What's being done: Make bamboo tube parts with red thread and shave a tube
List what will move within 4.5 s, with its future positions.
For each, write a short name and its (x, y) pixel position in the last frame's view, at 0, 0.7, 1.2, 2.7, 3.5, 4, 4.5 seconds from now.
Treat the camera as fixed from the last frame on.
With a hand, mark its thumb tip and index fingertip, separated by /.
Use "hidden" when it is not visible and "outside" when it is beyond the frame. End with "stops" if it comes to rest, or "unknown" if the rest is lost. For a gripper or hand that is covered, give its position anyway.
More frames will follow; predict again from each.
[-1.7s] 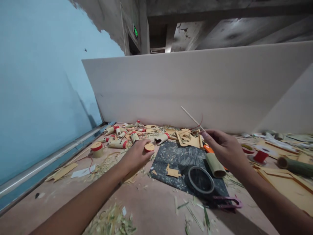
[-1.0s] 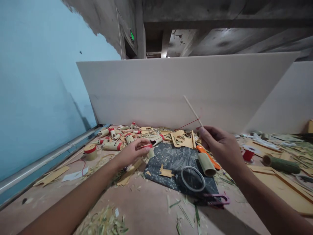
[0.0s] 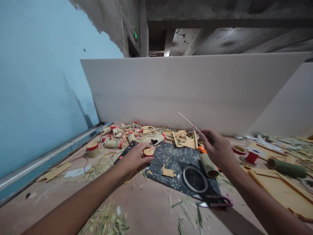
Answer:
red-rimmed bamboo drum with red thread: (149, 154) (147, 149) (149, 145) (146, 152) stops
thin bamboo stick: (190, 123) (183, 126) (173, 129) (176, 130) (174, 146) (169, 147) (169, 151)
long yellow wood strip: (128, 176) (128, 176) (128, 176) (128, 176) (130, 183) (132, 187) (140, 192)
left hand: (153, 158)/(153, 149) (151, 153)/(151, 145) (153, 146)/(152, 140) (148, 158)/(150, 148) (139, 166)/(138, 160) (140, 172)/(133, 179) (141, 186)/(134, 186)
right hand: (199, 134)/(198, 135) (190, 135)/(188, 136) (183, 137)/(181, 138) (187, 141)/(184, 141) (183, 147)/(180, 147) (180, 150)/(178, 151) (177, 154)/(178, 152)

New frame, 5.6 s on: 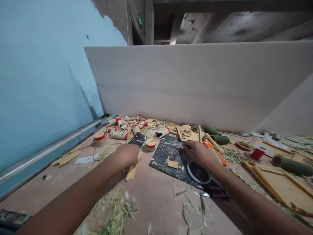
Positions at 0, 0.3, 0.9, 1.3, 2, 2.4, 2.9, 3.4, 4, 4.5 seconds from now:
thin bamboo stick: (172, 144) (173, 145) (173, 146) (176, 141) (171, 144) (172, 145) (176, 146) (91, 165) stops
long yellow wood strip: (133, 168) (142, 169) (138, 177) stops
left hand: (141, 162)/(139, 156) (143, 164)/(138, 168) (150, 144)/(147, 142) (151, 146)/(151, 141) (149, 147)/(150, 143) (152, 148)/(145, 152) (150, 148)/(149, 143) (137, 209)/(131, 199) (116, 173)/(112, 178) (153, 147)/(152, 141)
right hand: (181, 148)/(181, 144) (182, 146)/(182, 142) (181, 149)/(181, 144) (181, 147)/(182, 143) (180, 146)/(181, 142) (180, 146)/(181, 143) (185, 144)/(184, 142) (194, 171)/(189, 169) (194, 171)/(191, 174) (193, 169)/(191, 173)

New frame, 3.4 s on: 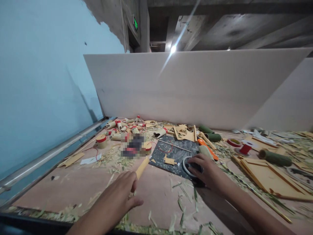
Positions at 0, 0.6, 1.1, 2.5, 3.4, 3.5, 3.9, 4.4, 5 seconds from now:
red-rimmed bamboo drum with red thread: (147, 149) (147, 149) (148, 145) (92, 158) (63, 183) stops
plain pale bamboo tube: (206, 153) (206, 153) (206, 153) (206, 153) (206, 153) (205, 152) (200, 145) (185, 148) (190, 158)
small notched yellow wood piece: (169, 160) (169, 160) (169, 160) (169, 160) (169, 160) (169, 160) (169, 160) (170, 160) (160, 151)
left hand: (139, 201)/(133, 193) (119, 171)/(116, 176) (152, 147)/(151, 142) (100, 154)/(94, 158) (145, 166)/(142, 163) (156, 165)/(152, 163) (167, 149)/(167, 150) (167, 160)/(169, 158) (158, 148)/(159, 153)
right hand: (189, 167)/(185, 165) (189, 166)/(187, 170) (188, 164)/(186, 168) (147, 153)/(149, 150) (166, 153)/(165, 157) (188, 147)/(187, 148) (197, 155)/(195, 137) (181, 156)/(184, 140) (188, 167)/(186, 149)

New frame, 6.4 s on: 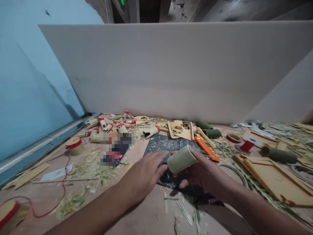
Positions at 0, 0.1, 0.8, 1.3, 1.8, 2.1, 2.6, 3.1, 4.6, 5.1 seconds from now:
plain pale bamboo tube: (181, 160) (182, 161) (179, 162) (188, 151) (187, 152) (188, 152) (188, 152) (187, 152) (171, 159) (170, 161)
small notched yellow wood piece: hidden hidden hidden hidden (144, 161) hidden hidden hidden (114, 183) (114, 183)
left hand: (164, 165)/(167, 155) (168, 170)/(173, 161) (163, 170)/(169, 162) (172, 170)/(171, 168) (131, 174)/(135, 174) (155, 182)/(155, 162) (146, 172)/(150, 162) (132, 193)/(136, 183) (160, 216)/(159, 177) (163, 216)/(160, 176)
right hand: (187, 145)/(172, 158) (189, 148)/(172, 159) (177, 168)/(173, 160) (183, 155)/(183, 150) (183, 155)/(183, 150) (183, 155)/(183, 150) (183, 155)/(183, 151) (182, 155)/(183, 150) (173, 159)/(174, 155) (172, 160)/(174, 156)

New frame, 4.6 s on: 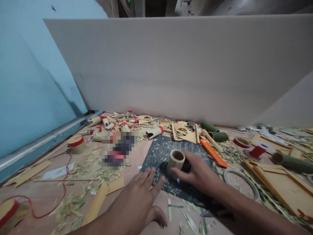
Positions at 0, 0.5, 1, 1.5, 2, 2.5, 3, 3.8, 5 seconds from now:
plain pale bamboo tube: (176, 163) (176, 164) (186, 150) (180, 156) (190, 147) (172, 163) (176, 159) (178, 158) (183, 155)
left hand: (163, 223)/(163, 179) (166, 223)/(163, 179) (169, 214)/(163, 179) (165, 217)/(163, 180) (165, 214)/(164, 180) (171, 216)/(164, 181) (165, 217)/(164, 180) stops
right hand: (177, 162)/(179, 157) (177, 164)/(179, 159) (179, 159)/(180, 155) (177, 161)/(180, 157) (186, 153)/(192, 151) (175, 174)/(173, 164) (175, 166)/(177, 160) (177, 164)/(178, 160) (180, 162)/(182, 160)

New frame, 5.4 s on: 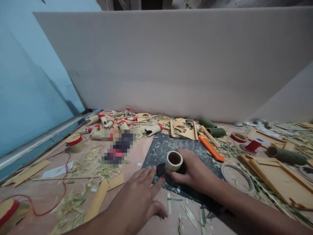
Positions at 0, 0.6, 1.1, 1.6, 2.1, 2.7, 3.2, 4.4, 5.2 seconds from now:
plain pale bamboo tube: (174, 163) (179, 156) (188, 144) (179, 158) (179, 156) (184, 148) (178, 157) (175, 155) (178, 156)
right hand: (177, 161)/(179, 157) (178, 157)/(181, 154) (179, 156)/(181, 156) (179, 160)/(181, 157) (179, 160)/(180, 156) (179, 157)/(181, 154) (177, 161)/(179, 157) (175, 166)/(175, 152) (184, 160)/(173, 148)

